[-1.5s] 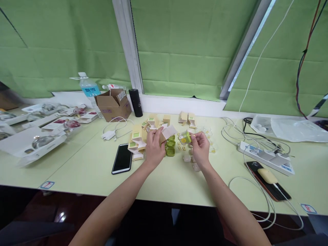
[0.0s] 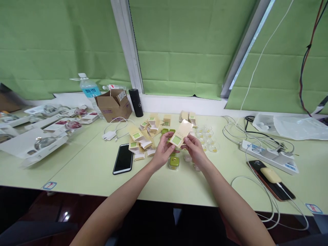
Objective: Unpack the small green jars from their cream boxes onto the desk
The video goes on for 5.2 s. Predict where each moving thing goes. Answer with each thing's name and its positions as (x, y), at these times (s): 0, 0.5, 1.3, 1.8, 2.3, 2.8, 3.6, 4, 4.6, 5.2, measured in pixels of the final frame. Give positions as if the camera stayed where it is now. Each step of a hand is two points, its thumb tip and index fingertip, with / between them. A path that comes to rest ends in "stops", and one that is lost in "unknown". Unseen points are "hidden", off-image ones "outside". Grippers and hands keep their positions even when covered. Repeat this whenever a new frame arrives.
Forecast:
cream cardboard box with green label: (180, 134) (180, 134) (183, 133) (181, 133) (179, 135) (180, 136) (179, 145) (148, 159) (147, 167) (152, 168)
left hand: (176, 145)/(174, 134) (175, 145)/(173, 134) (176, 147)/(173, 135) (174, 145)/(174, 137) (173, 142)/(172, 138) (176, 144)/(176, 142) (174, 141)/(168, 149) (142, 159)/(135, 171) (140, 167)/(137, 180) (145, 159)/(145, 163)
right hand: (184, 138)/(180, 137) (180, 140)/(178, 136) (186, 135)/(181, 135) (183, 138)/(181, 135) (181, 140)/(177, 137) (184, 137)/(181, 136) (183, 138)/(179, 140) (190, 134)/(184, 137) (188, 136)/(183, 139) (187, 136)/(185, 139)

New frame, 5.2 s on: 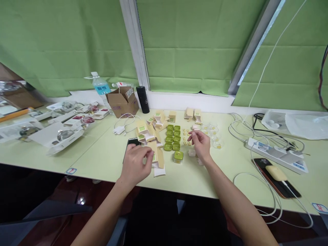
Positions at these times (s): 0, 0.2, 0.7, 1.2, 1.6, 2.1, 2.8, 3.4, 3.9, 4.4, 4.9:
small green jar: (178, 156) (178, 156) (178, 155) (183, 138) (184, 136) (189, 133) (176, 156) hidden hidden hidden (184, 138)
clear plastic jar cover: (178, 161) (178, 161) (177, 159) (180, 141) (180, 138) (175, 130) (182, 128) hidden hidden hidden (209, 151)
left hand: (151, 151)/(151, 155) (163, 134)/(166, 136) (174, 132)/(177, 132) (177, 136)/(178, 131) (184, 142)/(182, 134) (178, 136)/(175, 128) (182, 131)/(179, 125) (208, 152)/(207, 145) (210, 158)/(206, 148) (210, 151)/(207, 143) (174, 139)/(181, 130)
right hand: (191, 132)/(189, 135) (189, 136)/(189, 139) (179, 156)/(180, 155) (186, 134)/(189, 138) (186, 133)/(189, 137) (192, 129)/(195, 134) (175, 153)/(179, 154) (178, 154)/(172, 147) unknown

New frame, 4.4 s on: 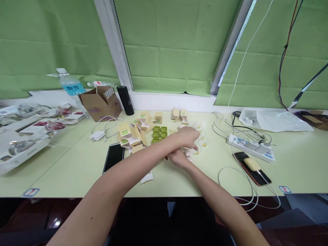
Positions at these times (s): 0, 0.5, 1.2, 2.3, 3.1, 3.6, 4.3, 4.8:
small green jar: hidden (170, 141) (162, 133) (163, 140) (165, 138) (161, 132) stops
white floss spool: hidden (166, 144) (165, 133) (167, 140) (169, 138) (180, 130) (179, 161) (179, 163)
left hand: (197, 150)/(193, 142) (160, 142)/(166, 132) (168, 139)/(166, 129) (164, 140)/(169, 134) (165, 143)/(169, 134) (160, 137)/(161, 126) stops
right hand: (162, 149)/(162, 148) (171, 138)/(173, 141) (174, 134)/(174, 135) (167, 143)/(165, 135) (170, 141)/(168, 134) (181, 134)/(181, 127) (180, 162)/(179, 158) (183, 165)/(180, 156)

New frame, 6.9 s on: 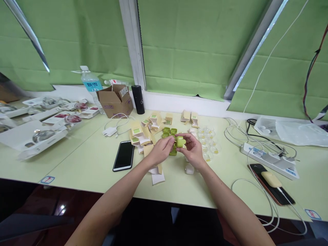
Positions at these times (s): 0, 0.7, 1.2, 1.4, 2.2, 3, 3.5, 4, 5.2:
small green jar: (180, 142) (177, 142) (177, 139) (177, 138) (178, 141) (173, 138) (175, 145) (175, 151) (174, 159)
small pale green plastic insert: hidden hidden (185, 147) (184, 137) (182, 139) (184, 149) (185, 144) hidden (183, 144)
left hand: (176, 138)/(171, 148) (175, 139)/(175, 145) (178, 146)/(179, 132) (178, 146)/(179, 132) (178, 149)/(180, 136) (174, 143)/(174, 133) (178, 151)/(177, 141) (175, 142)/(175, 139) (164, 167)/(161, 171)
right hand: (175, 148)/(179, 136) (178, 147)/(178, 136) (178, 146)/(179, 133) (182, 144)/(180, 136) (183, 141)/(180, 143) (189, 150)/(185, 153) (189, 145)/(185, 146) (177, 157)/(177, 150) (184, 144)/(184, 145)

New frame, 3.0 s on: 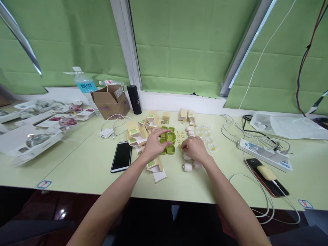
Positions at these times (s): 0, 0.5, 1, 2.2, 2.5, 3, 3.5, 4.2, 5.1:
small green jar: (170, 137) (172, 144) (173, 150) (172, 158) stops
cream cardboard box with green label: (166, 118) (166, 118) (166, 118) (166, 118) (166, 118) (166, 118) (166, 118) (167, 115) (185, 140)
left hand: (171, 142)/(171, 132) (175, 150)/(174, 139) (172, 141)/(172, 138) (162, 166)/(159, 170) (164, 151)/(154, 157) (156, 129)/(149, 139) (153, 129)/(147, 140) (155, 132)/(149, 142) (179, 138)/(179, 125)
right hand: (187, 148)/(183, 151) (186, 143)/(183, 145) (175, 155)/(175, 149) (181, 143)/(182, 143) (183, 141)/(183, 143) (194, 132)/(191, 132) (172, 122)/(170, 115) (167, 118)/(172, 114) (190, 136)/(183, 133)

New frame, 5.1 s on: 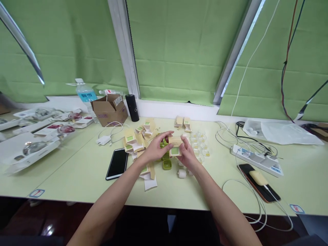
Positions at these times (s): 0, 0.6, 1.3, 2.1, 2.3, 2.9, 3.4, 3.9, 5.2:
cream cardboard box with green label: (175, 146) (169, 147) (172, 146) (173, 144) (172, 144) (174, 145) (176, 148) (177, 144) (196, 135)
small green jar: hidden hidden hidden hidden hidden (175, 145) (171, 145) (163, 138) (165, 134)
left hand: (174, 144)/(173, 132) (165, 151)/(170, 142) (161, 148)/(164, 147) (165, 146)/(168, 149) (169, 148)/(167, 154) (172, 151)/(172, 143) (171, 146)/(172, 148) (157, 134)/(156, 138) (167, 130)/(163, 132)
right hand: (182, 142)/(177, 139) (170, 155)/(175, 139) (175, 152)/(176, 138) (181, 149)/(176, 145) (182, 150)/(174, 144) (181, 151)/(177, 136) (179, 151)/(173, 140) (182, 149)/(178, 136) (189, 139)/(201, 130)

